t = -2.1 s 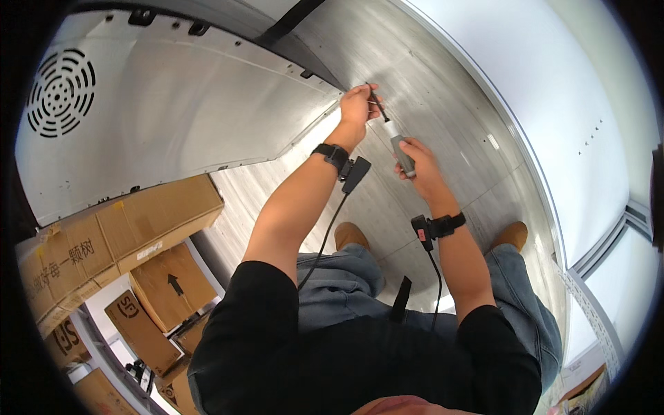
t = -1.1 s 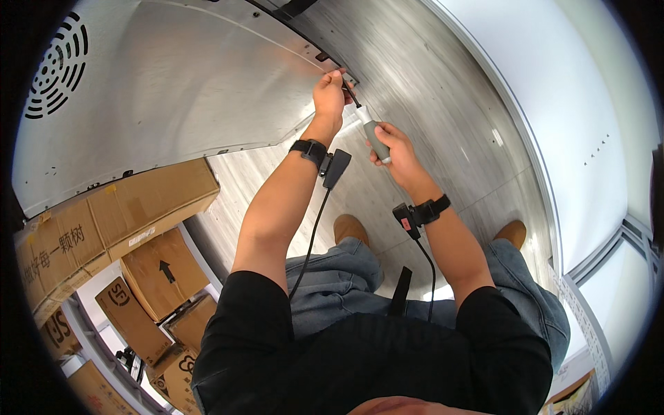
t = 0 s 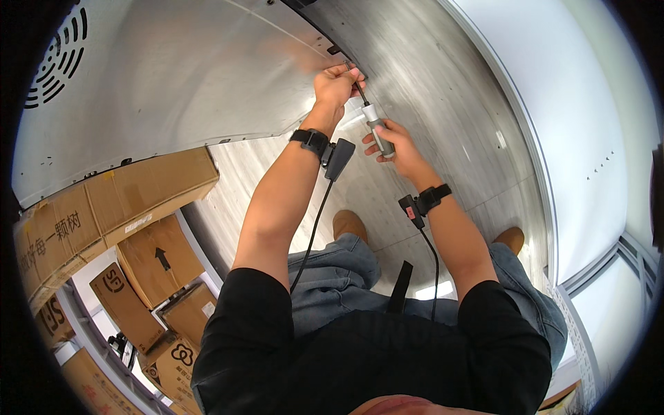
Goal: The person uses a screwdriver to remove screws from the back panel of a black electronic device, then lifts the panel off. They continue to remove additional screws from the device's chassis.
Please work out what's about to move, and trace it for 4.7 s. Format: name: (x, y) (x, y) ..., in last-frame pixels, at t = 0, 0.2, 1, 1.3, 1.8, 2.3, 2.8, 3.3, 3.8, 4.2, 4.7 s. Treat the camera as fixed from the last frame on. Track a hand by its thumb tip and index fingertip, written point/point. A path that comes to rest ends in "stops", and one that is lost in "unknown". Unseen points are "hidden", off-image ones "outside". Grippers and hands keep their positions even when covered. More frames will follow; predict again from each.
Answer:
screwdriver with gray and white handle: (370, 112) (370, 112) (371, 111) (369, 111) (370, 110) (369, 110) (373, 115) (484, 152) (536, 204) (542, 210) (539, 202)
small metal screw: (347, 63) (347, 64) (346, 63) (345, 62) (343, 62) (346, 62) (348, 70) (496, 101) (583, 164) (585, 183) (582, 188)
left hand: (356, 69)/(355, 69) (354, 69)/(356, 68) (353, 65)/(355, 67) (358, 66)/(355, 70) (352, 64)/(353, 67) (350, 64)/(351, 66) (345, 67)/(353, 67) (490, 95)/(494, 99) (576, 156)/(575, 154) (578, 174)/(579, 171) (571, 162)/(572, 159)
right hand: (376, 129)/(372, 127) (378, 128)/(374, 127) (383, 128)/(378, 125) (368, 135)/(375, 124) (375, 132)/(378, 122) (379, 128)/(376, 121) (384, 132)/(384, 124) (486, 170)/(481, 164) (530, 218)/(526, 210) (534, 222)/(532, 216) (532, 217)/(529, 209)

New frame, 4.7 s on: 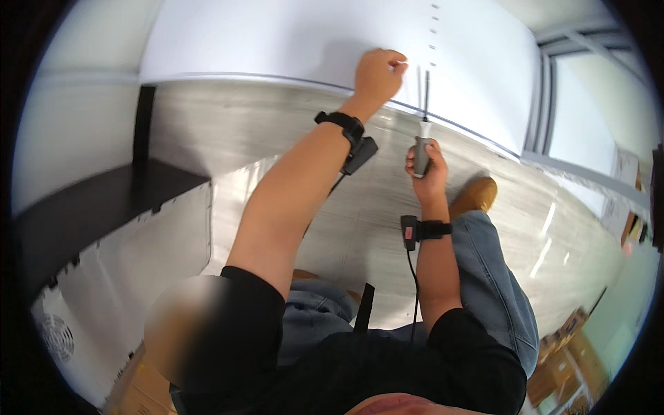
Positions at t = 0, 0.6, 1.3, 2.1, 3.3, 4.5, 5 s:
screwdriver with gray and white handle: (424, 128) (300, 146) (260, 198) stops
left hand: (409, 66)/(408, 62) (267, 116)/(277, 107) (229, 183)/(234, 181) stops
right hand: (431, 146)/(423, 143) (314, 158)/(310, 161) (271, 199)/(271, 203) (270, 196)/(269, 202) (270, 208)/(273, 197) (276, 214)/(276, 195) (274, 212)/(277, 198)

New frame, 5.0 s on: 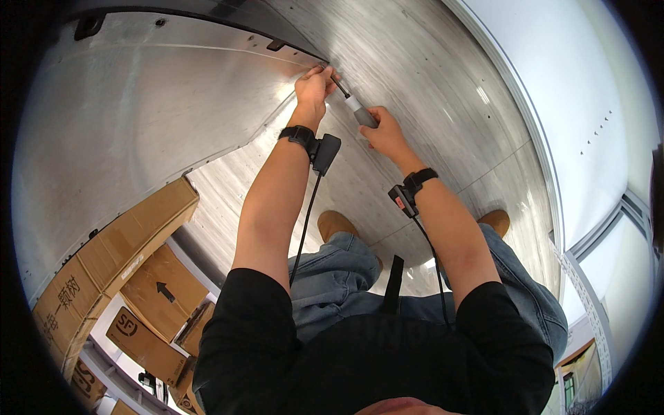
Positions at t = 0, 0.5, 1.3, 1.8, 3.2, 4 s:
right hand: (359, 127)/(367, 113) (363, 130)/(371, 109) (367, 131)/(372, 109) (366, 132)/(371, 109) (358, 134)/(366, 114) (358, 141)/(363, 120)

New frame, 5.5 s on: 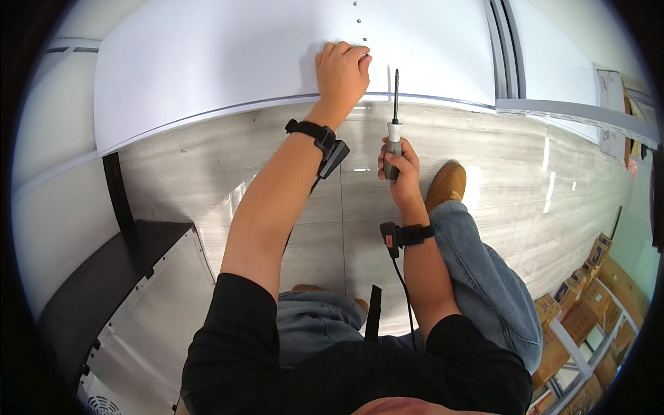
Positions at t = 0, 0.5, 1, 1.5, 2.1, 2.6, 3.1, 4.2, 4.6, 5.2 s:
screwdriver with gray and white handle: (394, 130) (342, 150) (206, 309) outside outside outside outside outside outside (175, 413)
small metal screw: (368, 54) (416, 59) stops
small metal screw: hidden hidden hidden hidden outside outside outside outside outside (127, 404)
left hand: (368, 59)/(367, 54) (295, 90)/(307, 85) (142, 306)/(143, 288) outside/(153, 402) outside/(135, 412) outside/(134, 410) outside/(134, 412) outside/(135, 409) (143, 414)/(135, 404) (147, 413)/(138, 402)
right hand: (389, 155)/(384, 140) (348, 188)/(338, 169) (250, 322)/(224, 302) outside/(209, 412) outside outside outside outside outside outside/(190, 408)

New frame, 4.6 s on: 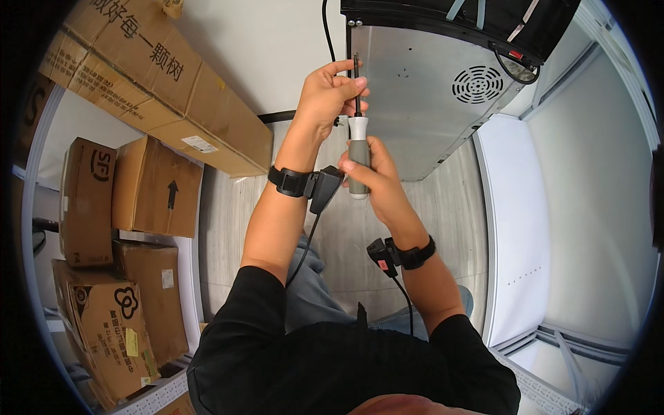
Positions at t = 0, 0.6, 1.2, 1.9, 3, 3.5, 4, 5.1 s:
screwdriver with gray and white handle: (358, 129) (359, 129) (363, 128) (357, 129) (466, 225) (520, 262) (519, 265) (521, 252)
small metal screw: (356, 53) (356, 54) (356, 55) (356, 55) (483, 175) (537, 228) (535, 240) (547, 250)
left hand: (364, 79)/(359, 68) (367, 89)/(353, 71) (364, 85)/(358, 73) (366, 89)/(356, 71) (473, 161)/(474, 166) (538, 223)/(535, 224) (536, 239)/(535, 239) (532, 226)/(530, 231)
right hand: (347, 161)/(348, 143) (339, 160)/(350, 145) (352, 159)/(355, 145) (347, 157)/(351, 140) (464, 243)/(462, 230) (519, 271)/(516, 267) (516, 268)/(513, 269) (516, 260)/(514, 257)

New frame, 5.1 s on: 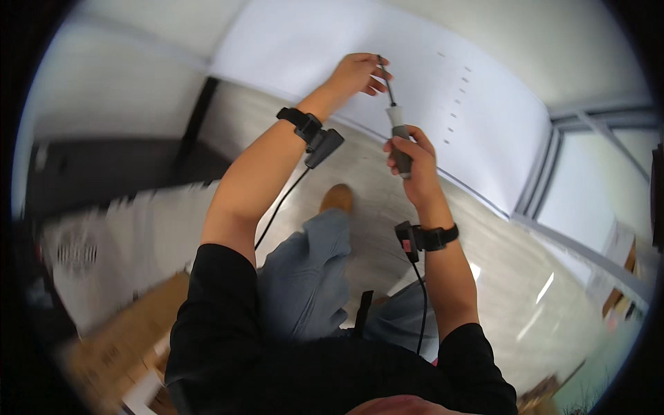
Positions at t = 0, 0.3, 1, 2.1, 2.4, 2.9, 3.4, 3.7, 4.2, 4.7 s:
screwdriver with gray and white handle: (395, 116) (250, 205) (177, 306) (169, 306) (175, 294) (175, 294) (175, 294) (175, 294) (174, 294) (177, 288)
small metal screw: hidden hidden (134, 281) (127, 274) (130, 256) (129, 255) (130, 255) (132, 252) (130, 255) (133, 245)
left hand: (375, 62)/(386, 66) (171, 166)/(193, 156) (142, 291)/(140, 275) (134, 282)/(136, 270) (145, 279)/(142, 266) stops
right hand: (397, 138)/(396, 132) (277, 228)/(267, 208) (189, 330)/(182, 309) (181, 330)/(174, 306) (193, 315)/(183, 291) (189, 307)/(185, 299) (188, 312)/(185, 294) (192, 310)/(188, 293) (189, 308)/(186, 301) (195, 303)/(189, 287)

